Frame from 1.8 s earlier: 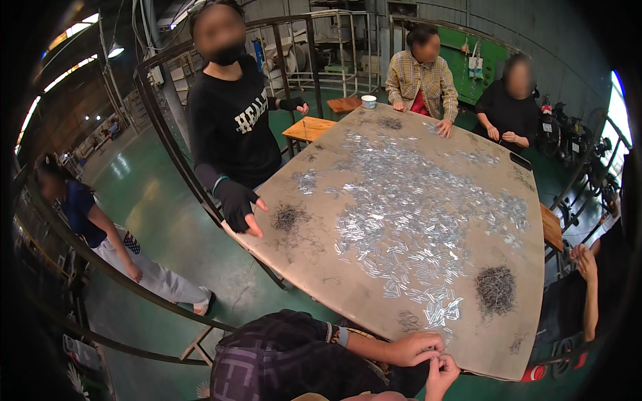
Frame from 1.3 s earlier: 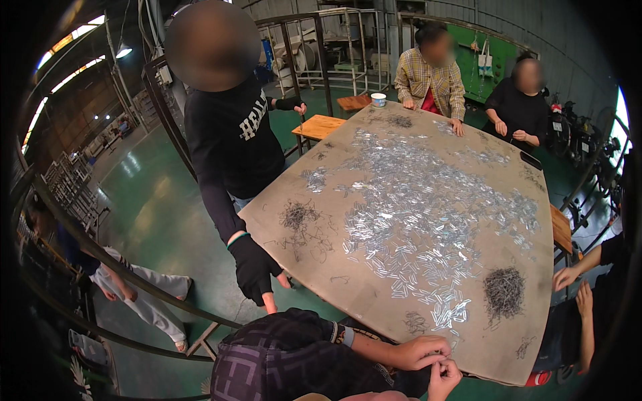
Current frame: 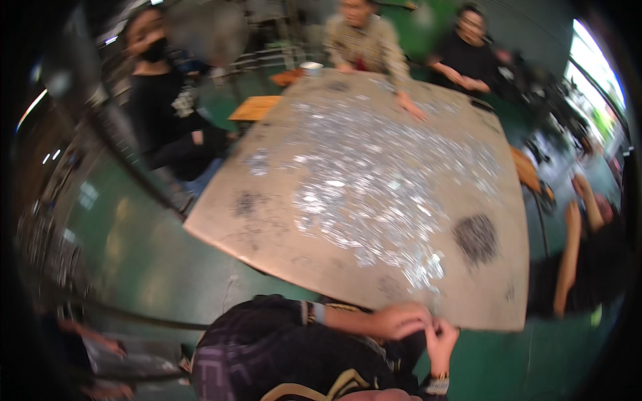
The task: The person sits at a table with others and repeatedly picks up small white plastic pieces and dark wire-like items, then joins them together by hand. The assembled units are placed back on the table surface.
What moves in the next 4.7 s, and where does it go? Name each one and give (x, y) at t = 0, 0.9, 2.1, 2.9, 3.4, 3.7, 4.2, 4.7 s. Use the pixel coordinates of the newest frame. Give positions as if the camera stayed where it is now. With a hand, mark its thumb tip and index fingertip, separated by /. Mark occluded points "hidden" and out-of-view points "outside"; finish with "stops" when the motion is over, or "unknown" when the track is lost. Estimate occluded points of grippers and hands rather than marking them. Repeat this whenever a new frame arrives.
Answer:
chain of linked clips and wire hooks: (433, 323) (406, 322) hidden hidden hidden (438, 300) stops
left hand: (420, 327)/(425, 323) (402, 323)/(405, 319) (504, 350)/(514, 330) outside (467, 120)/(472, 130) (470, 145)/(463, 148) (424, 130)/(424, 132) (376, 265)/(376, 258)

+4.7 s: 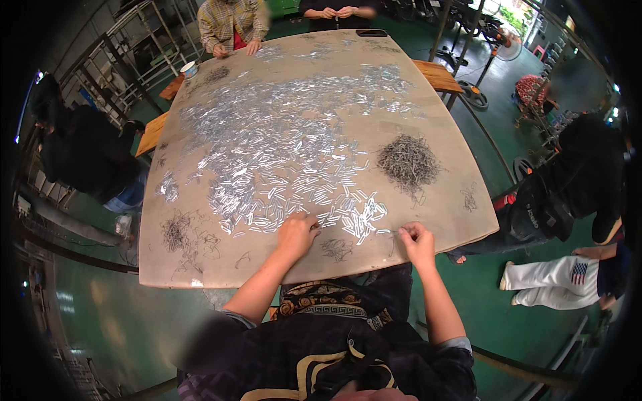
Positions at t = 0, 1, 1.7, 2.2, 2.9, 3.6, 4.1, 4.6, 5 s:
chain of linked clips and wire hooks: (393, 241) hidden hidden (404, 256) (435, 262) (420, 279) (399, 274) stops
small silvery white clip: hidden hidden (385, 211) (409, 250) hidden hidden hidden hidden hidden
dark wire hook: hidden hidden hidden hidden hidden hidden (375, 212) (396, 204) (396, 274)
left hand: (317, 231)/(314, 224) (340, 226)/(340, 224) (355, 251)/(355, 248) (395, 258)/(395, 256) (403, 211)/(403, 209) (405, 204)/(404, 203) (371, 216)/(370, 212) (394, 210)/(393, 208) (392, 279)/(393, 276)
right hand: (401, 231)/(404, 230) (390, 218)/(394, 213) (387, 212)/(389, 208) (411, 255)/(410, 249) (435, 269)/(437, 266) (421, 283)/(423, 279) (402, 280)/(404, 274) (404, 281)/(406, 275) (398, 281)/(400, 276)

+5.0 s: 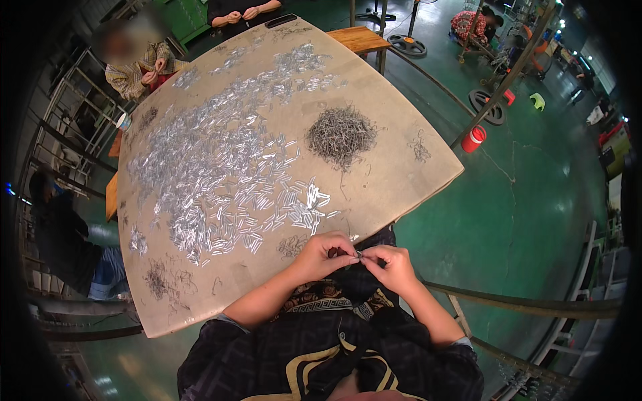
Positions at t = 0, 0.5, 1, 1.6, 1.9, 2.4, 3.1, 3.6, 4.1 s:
chain of linked clips and wire hooks: (359, 256) (361, 258) (362, 263) (355, 277) (347, 275) (349, 274) (358, 262) (362, 260) (366, 255)
small silvery white clip: hidden hidden hidden hidden (332, 214) (330, 211) (362, 248) (362, 258) hidden
left hand: (354, 261)/(353, 257) (354, 258)/(353, 255) (356, 268)/(354, 264) (350, 279)/(350, 275) (345, 280)/(342, 276) (347, 278)/(344, 274) (355, 266)/(352, 260) (360, 268)/(356, 264) (340, 207)/(340, 202)
right hand: (364, 259)/(364, 254) (366, 274)/(366, 266) (394, 339)/(383, 330) (404, 349)/(396, 341) (369, 237)/(370, 228) (338, 212)/(337, 208) (368, 251)/(367, 247) (367, 260)/(368, 257) (371, 260)/(372, 257)

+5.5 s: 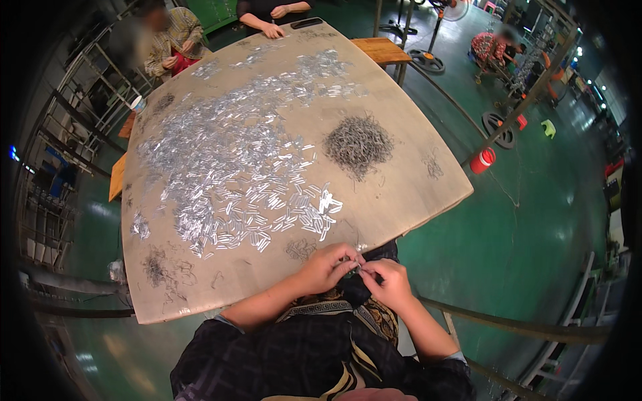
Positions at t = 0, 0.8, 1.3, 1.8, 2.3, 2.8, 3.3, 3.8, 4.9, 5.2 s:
chain of linked clips and wire hooks: (359, 268) (353, 272) (362, 268) (346, 261) (345, 264) (359, 271) (365, 269) stops
small silvery white clip: hidden (333, 195) (370, 256) hidden hidden hidden hidden hidden hidden hidden
left hand: (354, 265)/(355, 260) (347, 272)/(349, 271) (357, 271)/(358, 266) (341, 267)/(343, 264) (339, 267)/(341, 265) (349, 273)/(352, 268) (344, 194)/(338, 187) (359, 147)/(352, 126) (332, 163)/(336, 162) (329, 145)/(328, 147)
right hand: (364, 272)/(367, 268) (339, 204)/(339, 202) (373, 258)/(371, 255) (353, 267)/(355, 264) (352, 272)/(355, 267) (363, 278)/(365, 272) (370, 274)/(371, 268) stops

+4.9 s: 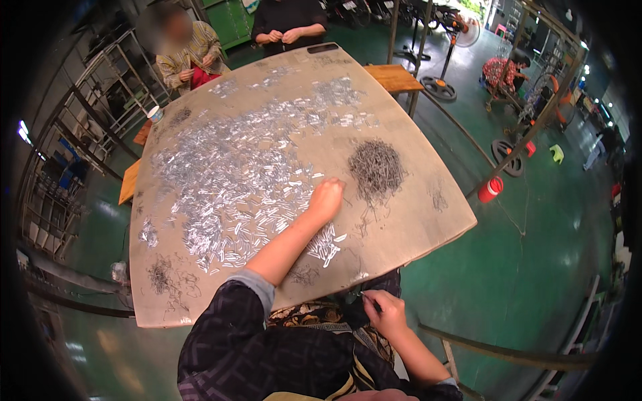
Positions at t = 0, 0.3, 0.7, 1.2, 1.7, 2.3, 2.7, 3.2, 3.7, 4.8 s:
small silvery white clip: hidden hidden hidden hidden hidden hidden hidden (339, 238) (357, 248) hidden
dark wire hook: hidden hidden hidden (346, 273) (354, 290) hidden hidden hidden hidden hidden
left hand: (339, 192)/(342, 191) (337, 174)/(336, 176) (331, 175)/(332, 174) (344, 275)/(343, 272) (351, 294)/(352, 291) (352, 299)/(353, 295) (354, 305)/(354, 302) (357, 304)/(358, 301) (355, 307)/(355, 304) (338, 227)/(340, 222)
right hand: (365, 299)/(365, 293) (365, 300)/(366, 295) (366, 300)/(367, 295) (364, 298)/(365, 293) (360, 299)/(362, 294) (377, 284)/(377, 281) (346, 245)/(346, 237) (346, 243)/(346, 240) (356, 252)/(357, 247) (368, 302)/(369, 298)

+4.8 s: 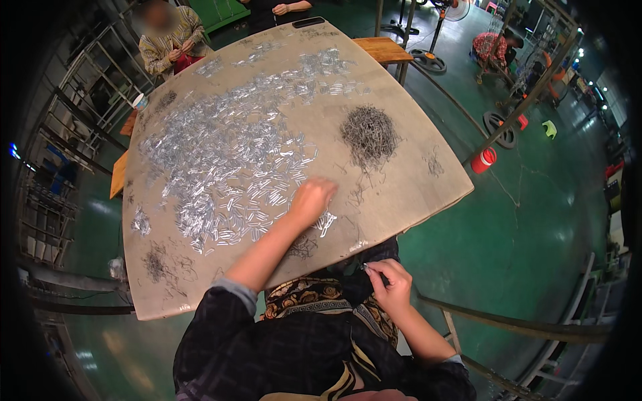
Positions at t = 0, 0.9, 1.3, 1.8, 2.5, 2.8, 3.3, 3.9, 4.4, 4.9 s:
small silvery white clip: hidden hidden hidden hidden hidden (330, 217) (367, 244) (362, 257) hidden hidden
dark wire hook: hidden (359, 189) (353, 256) (355, 266) hidden hidden hidden hidden hidden hidden
left hand: (334, 195)/(336, 190) (352, 201)/(350, 198) (348, 255)/(348, 254) (351, 268)/(349, 264) (356, 274)/(358, 269) (357, 274)/(358, 268) (358, 267)/(358, 262) (359, 270)/(355, 265) (312, 256)/(313, 244) (329, 238)/(321, 210)
right hand: (369, 270)/(370, 266) (363, 272)/(363, 269) (364, 270)/(365, 266) (362, 271)/(362, 266) (353, 238)/(355, 230) (330, 222)/(333, 214) (366, 245)/(363, 240) (364, 259)/(364, 256) (365, 262)/(366, 260) (361, 266)/(361, 264)

